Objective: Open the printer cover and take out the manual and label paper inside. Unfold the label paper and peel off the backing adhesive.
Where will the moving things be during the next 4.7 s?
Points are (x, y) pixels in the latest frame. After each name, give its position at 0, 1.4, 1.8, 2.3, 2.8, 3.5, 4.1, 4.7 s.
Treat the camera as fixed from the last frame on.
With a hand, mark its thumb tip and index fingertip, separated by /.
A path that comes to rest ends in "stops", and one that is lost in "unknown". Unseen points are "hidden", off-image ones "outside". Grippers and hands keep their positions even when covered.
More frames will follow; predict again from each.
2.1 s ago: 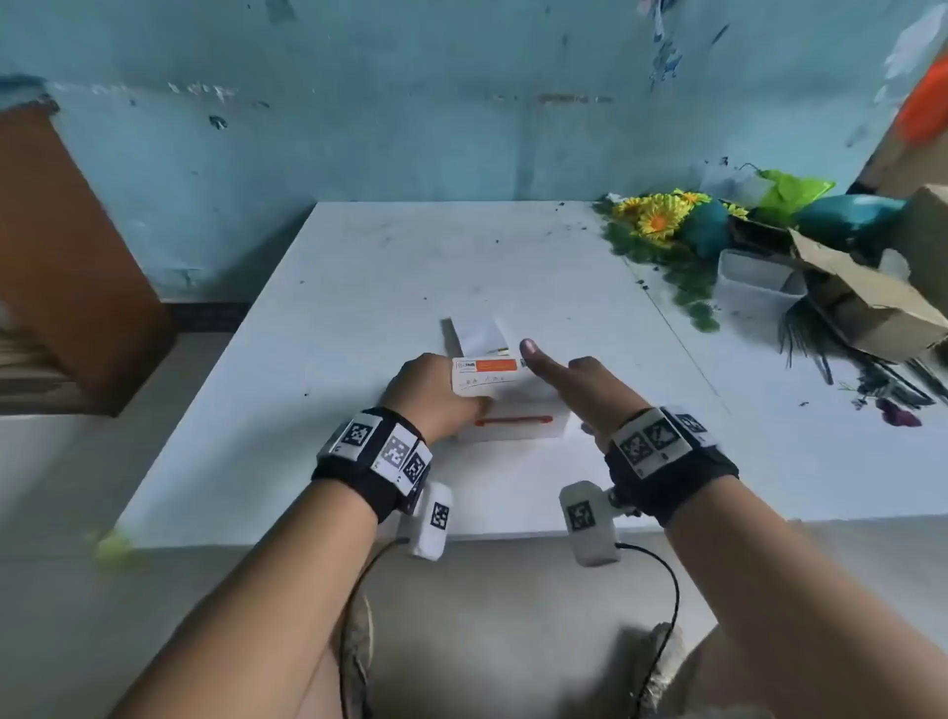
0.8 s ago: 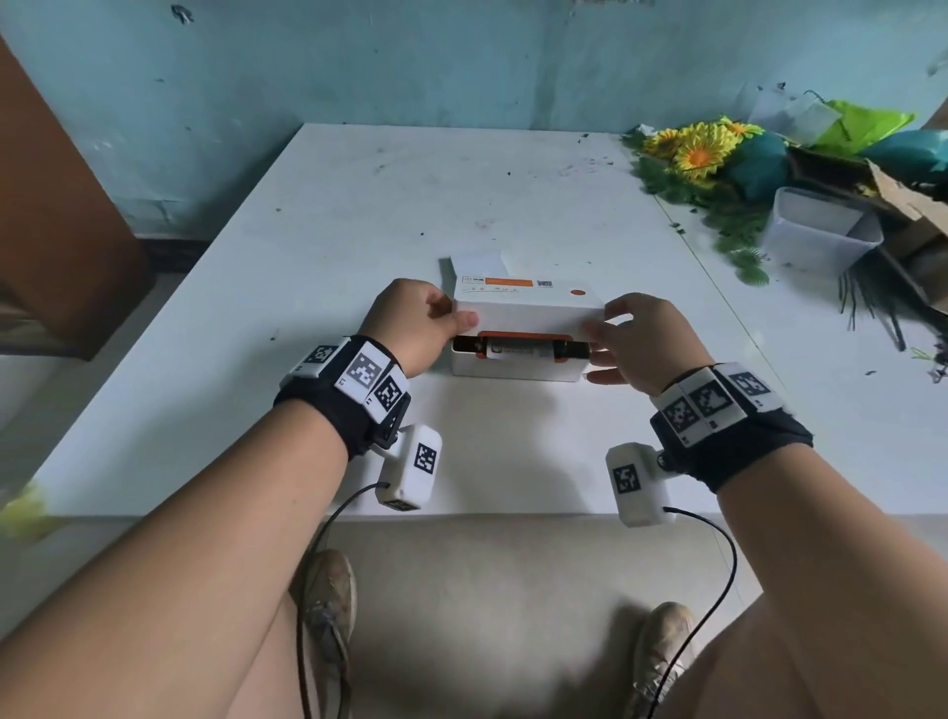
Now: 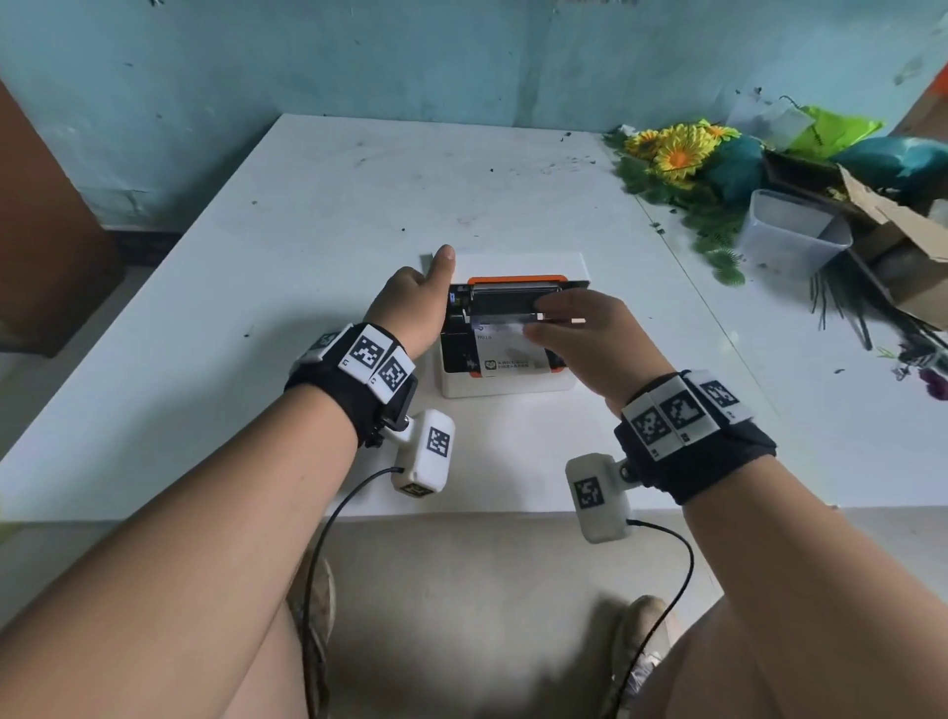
white and orange label printer: (511, 326) (513, 326) (543, 341) (543, 341) (543, 341) (543, 341) (537, 324) (541, 326)
printed sheet with barcode: (511, 350) (503, 343) (551, 279) (591, 202) (570, 239) (611, 348) hidden hidden
folded white label paper strip: (454, 259) (454, 259) (454, 259) (454, 259) (454, 259) (454, 259) (454, 259) (474, 276)
left hand: (446, 246)/(430, 302) (448, 244)/(440, 313) (446, 244)/(447, 273) (487, 222)/(480, 219) (555, 246)/(559, 240) (484, 235)/(501, 239) (473, 266)/(486, 283) (464, 295)/(449, 266)
right hand: (526, 319)/(535, 302) (543, 369)/(523, 360) (590, 273)/(606, 315) (669, 230)/(633, 217) (622, 266)/(626, 265) (635, 349)/(668, 372) (554, 260)/(539, 331) (566, 260)/(563, 321)

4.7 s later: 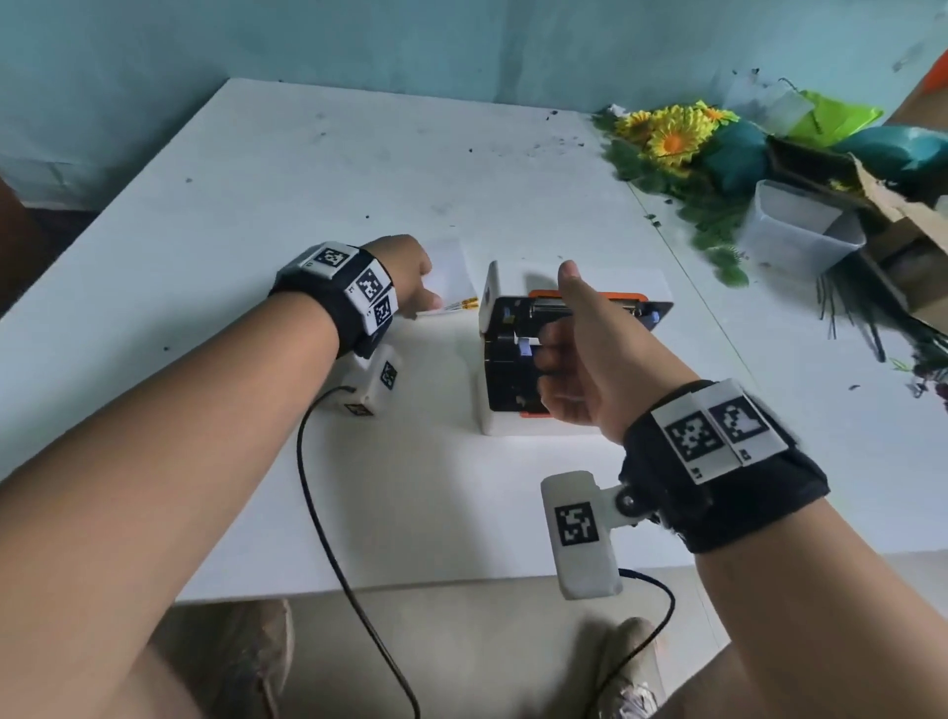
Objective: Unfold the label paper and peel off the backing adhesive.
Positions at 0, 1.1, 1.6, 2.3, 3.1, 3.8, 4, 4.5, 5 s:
folded white label paper strip: (447, 277) (448, 254) (450, 280) (452, 276) (438, 280) (458, 265) (450, 278) (455, 260) (429, 219)
left hand: (437, 297)/(420, 262) (439, 242)/(429, 231) (419, 236)/(421, 217) (430, 239)/(428, 229) (412, 255)/(412, 249) (456, 267)/(444, 226) (428, 273)/(429, 244) (422, 273)/(457, 249) (405, 203)/(383, 171)
right hand: (559, 263)/(556, 339) (536, 282)/(525, 349) (536, 282)/(525, 349) (536, 282)/(523, 350) (537, 282)/(519, 350) (536, 280)/(516, 351) (537, 281)/(517, 351) (534, 283)/(516, 351) (487, 297)/(476, 331)

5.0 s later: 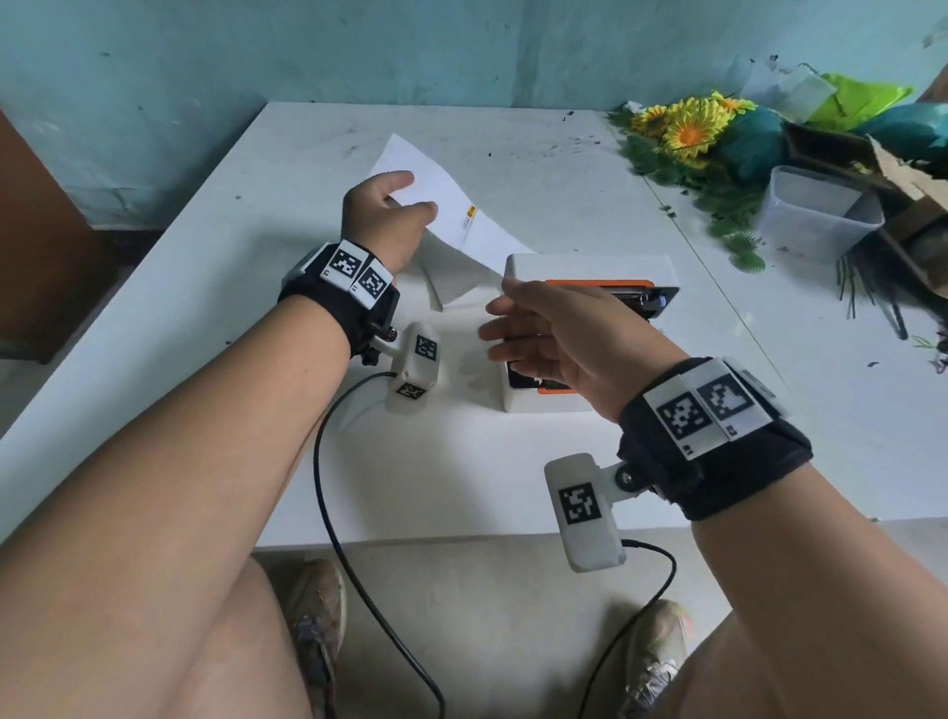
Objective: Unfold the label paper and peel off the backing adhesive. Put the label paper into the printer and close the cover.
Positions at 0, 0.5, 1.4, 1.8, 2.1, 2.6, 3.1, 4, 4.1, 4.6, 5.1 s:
white and orange label printer: (578, 282) (578, 282) (578, 282) (578, 282) (578, 282) (573, 342) (514, 367) (485, 376) (484, 377) (486, 380) (490, 387)
folded white label paper strip: (452, 219) (435, 241) (421, 253) (429, 240) (456, 231) (429, 205) (413, 221) (473, 238) stops
left hand: (430, 206)/(410, 179) (376, 233)/(396, 205) (410, 199)/(424, 219) (400, 151)/(403, 193) (423, 250)/(425, 247) (412, 252)/(398, 248) (410, 260)/(399, 239) (412, 258)/(466, 309) (407, 248)/(471, 306) (447, 287)/(478, 303) (450, 279)/(476, 306)
right hand: (504, 283)/(495, 313) (491, 278)/(479, 297) (433, 255)/(424, 246) (454, 279)/(459, 269) (463, 259)/(482, 253) (566, 250)/(616, 233) (518, 286)/(556, 258) (498, 301)/(486, 315) (502, 301)/(492, 318) (504, 297)/(495, 337) (505, 300)/(498, 332)

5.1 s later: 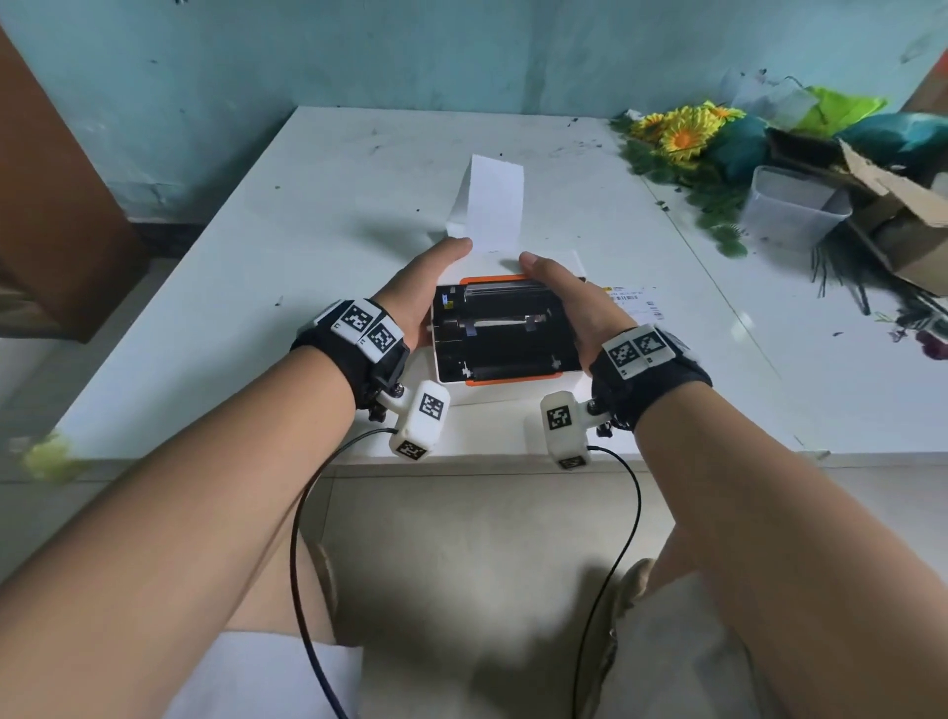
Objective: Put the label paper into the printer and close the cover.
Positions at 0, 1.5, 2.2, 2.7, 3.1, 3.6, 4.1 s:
folded white label paper strip: (492, 205) (479, 209) (485, 202) (474, 216) (479, 207) (481, 210) (481, 216)
left hand: (474, 243)/(494, 269) (458, 244)/(481, 269) (489, 252)/(496, 281) (484, 249)/(490, 285) (487, 250)/(487, 276) (488, 252)/(484, 268) (489, 258)/(490, 282)
right hand: (519, 259)/(512, 292) (520, 254)/(512, 290) (526, 253)/(524, 289) (524, 256)/(519, 293) (515, 254)/(510, 290) (522, 254)/(523, 303) (557, 238)/(519, 276)

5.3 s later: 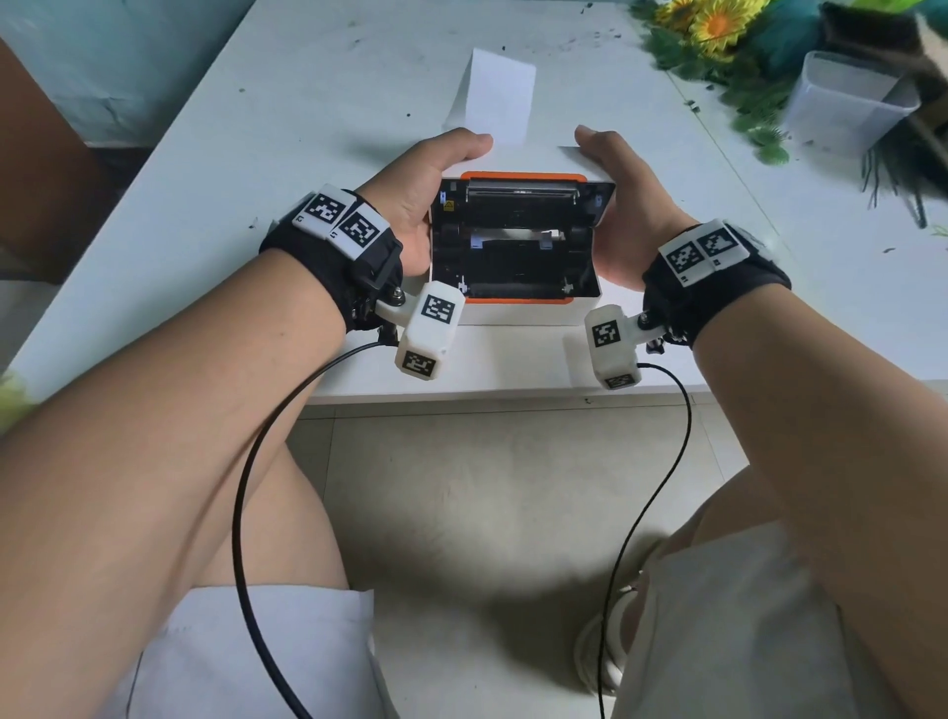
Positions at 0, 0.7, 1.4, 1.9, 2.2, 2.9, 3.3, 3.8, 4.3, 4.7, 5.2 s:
folded white label paper strip: (496, 98) (497, 103) (489, 109) (488, 110) (491, 111) (478, 111) (484, 109) (480, 110) (481, 110) (483, 110) (495, 111)
left hand: (497, 154)/(493, 177) (494, 151)/(490, 173) (495, 151)/(492, 180) (494, 155)/(496, 181) (494, 154)/(493, 182) (499, 156)/(491, 186) (496, 155)/(486, 185) (490, 156)/(480, 183) (486, 162)/(485, 183) stops
right hand: (569, 145)/(536, 179) (575, 138)/(545, 172) (572, 136)/(540, 176) (578, 139)/(550, 173) (577, 140)/(549, 174) (570, 147)/(552, 177) (571, 138)/(558, 180) (577, 146)/(550, 208) (612, 119)/(576, 228) (566, 133)/(533, 172) (586, 121)/(555, 167)

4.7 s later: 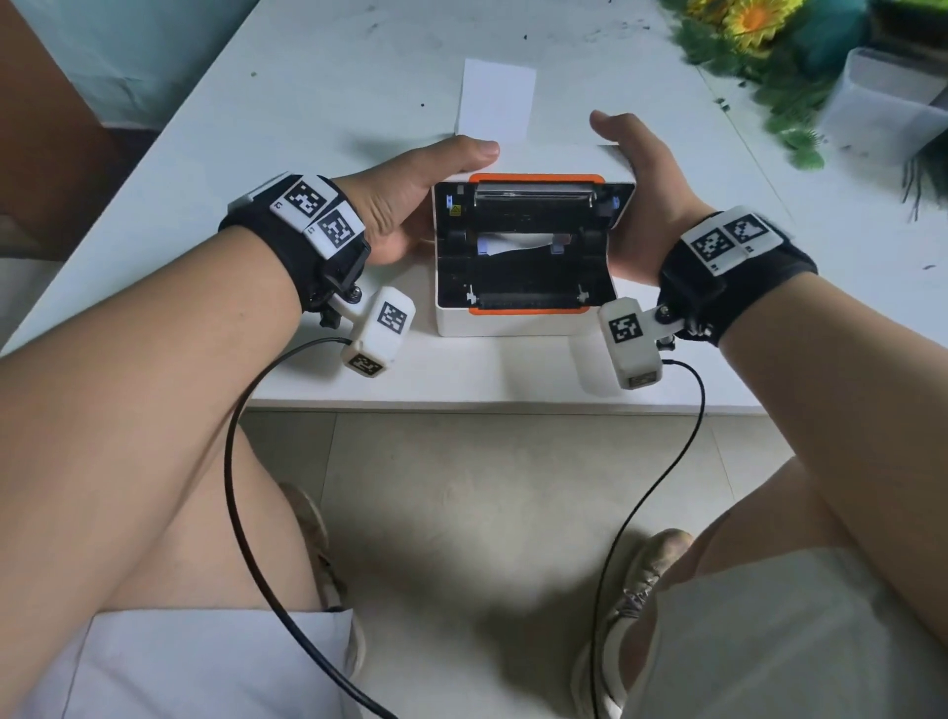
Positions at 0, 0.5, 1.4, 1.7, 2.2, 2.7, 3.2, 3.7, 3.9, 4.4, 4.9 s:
folded white label paper strip: (496, 101) (508, 103) (514, 105) (519, 106) (517, 96) (510, 93) (508, 79) (495, 85) (488, 81) (500, 93) (502, 100)
left hand: (488, 154)/(493, 177) (493, 153)/(499, 173) (493, 153)/(496, 177) (495, 153)/(495, 174) (502, 157)/(501, 179) (496, 157)/(503, 183) (493, 155)/(510, 174) (496, 159)/(507, 179) (493, 157)/(515, 183) (494, 155)/(511, 182) (487, 149)/(505, 187)
right hand: (585, 129)/(547, 170) (606, 117)/(572, 165) (620, 107)/(531, 196) (627, 109)/(538, 192) (606, 120)/(533, 197) (574, 141)/(540, 174) (596, 144)/(548, 203) (591, 156)/(567, 195) (588, 152)/(553, 199) (592, 149)/(558, 199) (603, 126)/(542, 207)

